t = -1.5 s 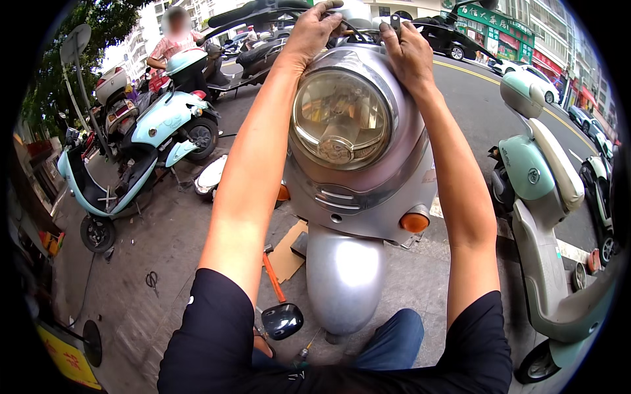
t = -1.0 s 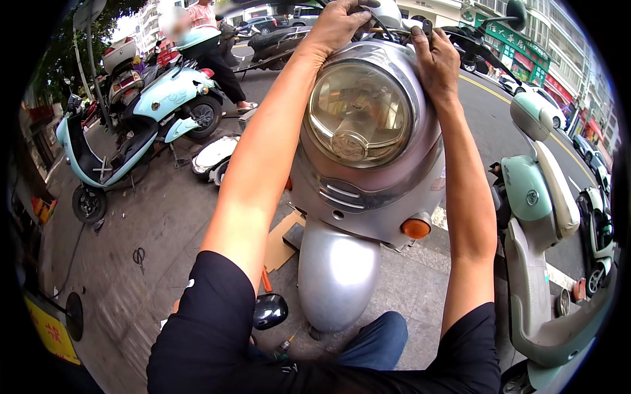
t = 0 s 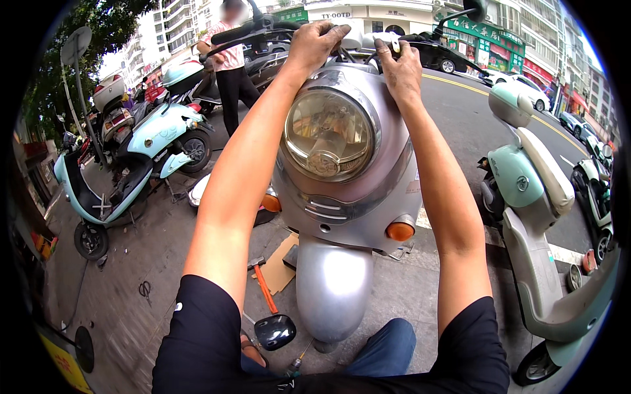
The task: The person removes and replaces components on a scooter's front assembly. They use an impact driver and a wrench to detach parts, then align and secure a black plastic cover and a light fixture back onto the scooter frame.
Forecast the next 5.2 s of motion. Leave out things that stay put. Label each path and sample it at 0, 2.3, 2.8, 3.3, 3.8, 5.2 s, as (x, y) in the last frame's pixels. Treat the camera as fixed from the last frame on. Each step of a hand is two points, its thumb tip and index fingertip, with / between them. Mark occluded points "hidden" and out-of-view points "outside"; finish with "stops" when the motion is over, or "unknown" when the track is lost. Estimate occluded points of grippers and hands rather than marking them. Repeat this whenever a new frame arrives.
left hand: (348, 30)/(338, 39) (167, 273)/(169, 270) (219, 338)/(219, 339) (275, 384)/(272, 379) (277, 366)/(274, 366) (225, 279)/(222, 270)

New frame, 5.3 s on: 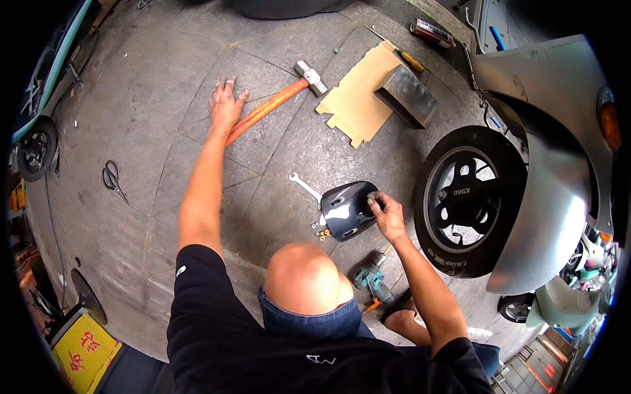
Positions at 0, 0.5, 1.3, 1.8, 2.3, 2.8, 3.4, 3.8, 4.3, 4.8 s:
handful of small silver bolts: hidden hidden (367, 56) (382, 33) (345, 186) (395, 215) (401, 242) (404, 260) (407, 286) (422, 299)
left hand: (244, 92)/(233, 77) (239, 81)/(227, 67) (243, 78)/(230, 64) (243, 80)/(229, 66) (243, 75)/(229, 61) (291, 108)/(298, 112) (313, 231)/(313, 232) (331, 299)/(327, 297) (392, 134)/(403, 132) (425, 302)/(438, 292)
right hand: (371, 201)/(372, 197) (332, 73)/(329, 61) (370, 57)/(371, 55) (378, 35)/(379, 30) (343, 182)/(345, 179) (389, 220)/(395, 209) (381, 284)/(391, 278) (378, 284)/(388, 277) (401, 292)/(402, 283) (412, 307)/(412, 292)

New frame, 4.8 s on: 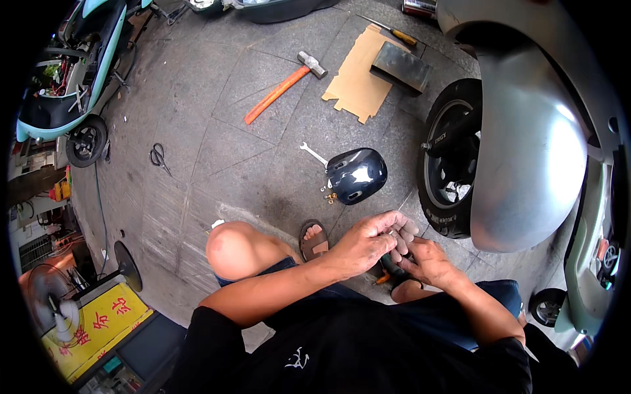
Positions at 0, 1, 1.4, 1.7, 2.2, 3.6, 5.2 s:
blue and black cordless impact driver: (87, 77) (87, 77) (87, 77) (87, 77) (87, 77) (101, 63) (192, 164)
long steel socket extension bit: hidden hidden hidden hidden hidden (95, 87) (129, 1)
handful of small silver bolts: (405, 250) hidden hidden (53, 260) (52, 138) hidden outside
left hand: (395, 243)/(412, 235) (375, 376)/(389, 368) (179, 371)/(187, 356) (54, 257)/(53, 228) (58, 134)/(65, 120) (96, 85)/(94, 88) outside
right hand: (401, 264)/(403, 248) (371, 343)/(374, 338) (319, 327)/(338, 311) (48, 264)/(45, 238) (40, 147)/(49, 135) (98, 68)/(111, 59) (196, 159)/(198, 159)

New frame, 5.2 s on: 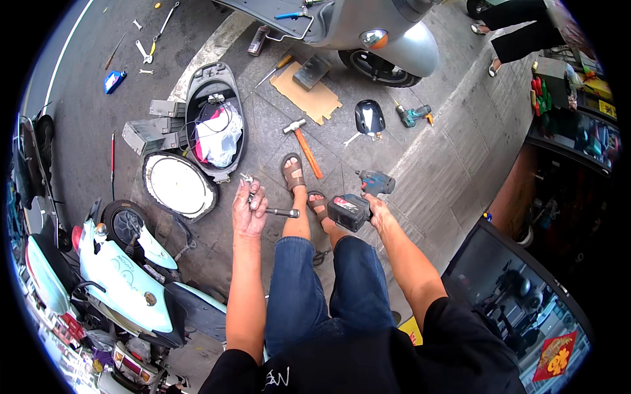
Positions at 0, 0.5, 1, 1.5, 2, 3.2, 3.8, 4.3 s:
blue and black cordless impact driver: (362, 198) (356, 182) (360, 175) stops
long steel socket extension bit: (279, 212) (326, 197) (383, 201) (452, 187) (556, 103) (564, 41) hidden hidden
handful of small silver bolts: (246, 180) (315, 165) (379, 183) (470, 146) (535, 91) (537, 35) outside outside
left hand: (243, 182)/(250, 184) (310, 164)/(314, 167) (375, 178)/(375, 181) (470, 142)/(469, 147) (536, 68)/(538, 76) (525, 13)/(538, 21) unknown
right hand: (363, 192)/(360, 194) (354, 175)/(358, 182) (346, 185)/(348, 182) (454, 178)/(432, 166) (555, 114)/(551, 96) (566, 49)/(557, 40) outside outside

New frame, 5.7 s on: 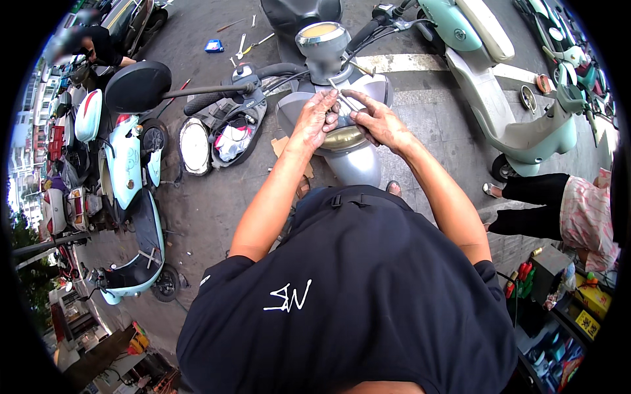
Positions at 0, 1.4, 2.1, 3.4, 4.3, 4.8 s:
long steel socket extension bit: (350, 105) (366, 90) (367, 94) (380, 87) (354, 94) (363, 93)
left hand: (333, 90)/(334, 95) (346, 81)/(337, 85) (347, 79)/(348, 86) (353, 75)/(355, 81) (339, 81)/(344, 90) (341, 78)/(348, 88)
right hand: (354, 113)/(348, 94) (350, 78)/(347, 70) (351, 80)/(351, 77) (359, 68)/(363, 72) (355, 100)/(366, 89) (374, 89)/(364, 105)

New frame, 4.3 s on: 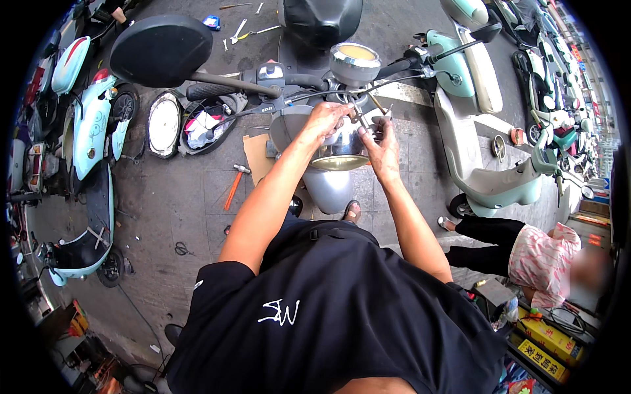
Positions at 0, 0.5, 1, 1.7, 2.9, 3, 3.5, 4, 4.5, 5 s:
long steel socket extension bit: (364, 123) (373, 125) (382, 124) (385, 126) (348, 112) (357, 116) (365, 122) (362, 122) (370, 135) (389, 173)
left hand: (354, 107)/(354, 116) (357, 105)/(360, 116) (367, 99)/(373, 111) (370, 98)/(376, 109) (333, 94)/(333, 105) (342, 97)/(341, 110) (346, 97)/(347, 111) (343, 98)/(344, 112) (334, 98)/(342, 110) (352, 163)/(366, 144)
right hand: (364, 130)/(375, 122) (385, 125)/(370, 137) (394, 125)/(385, 134) (395, 125)/(390, 134) (355, 121)/(358, 125) (372, 120)/(357, 133) (363, 128)/(375, 126) (373, 124)/(358, 131) (385, 140)/(370, 148) (401, 187)/(392, 182)

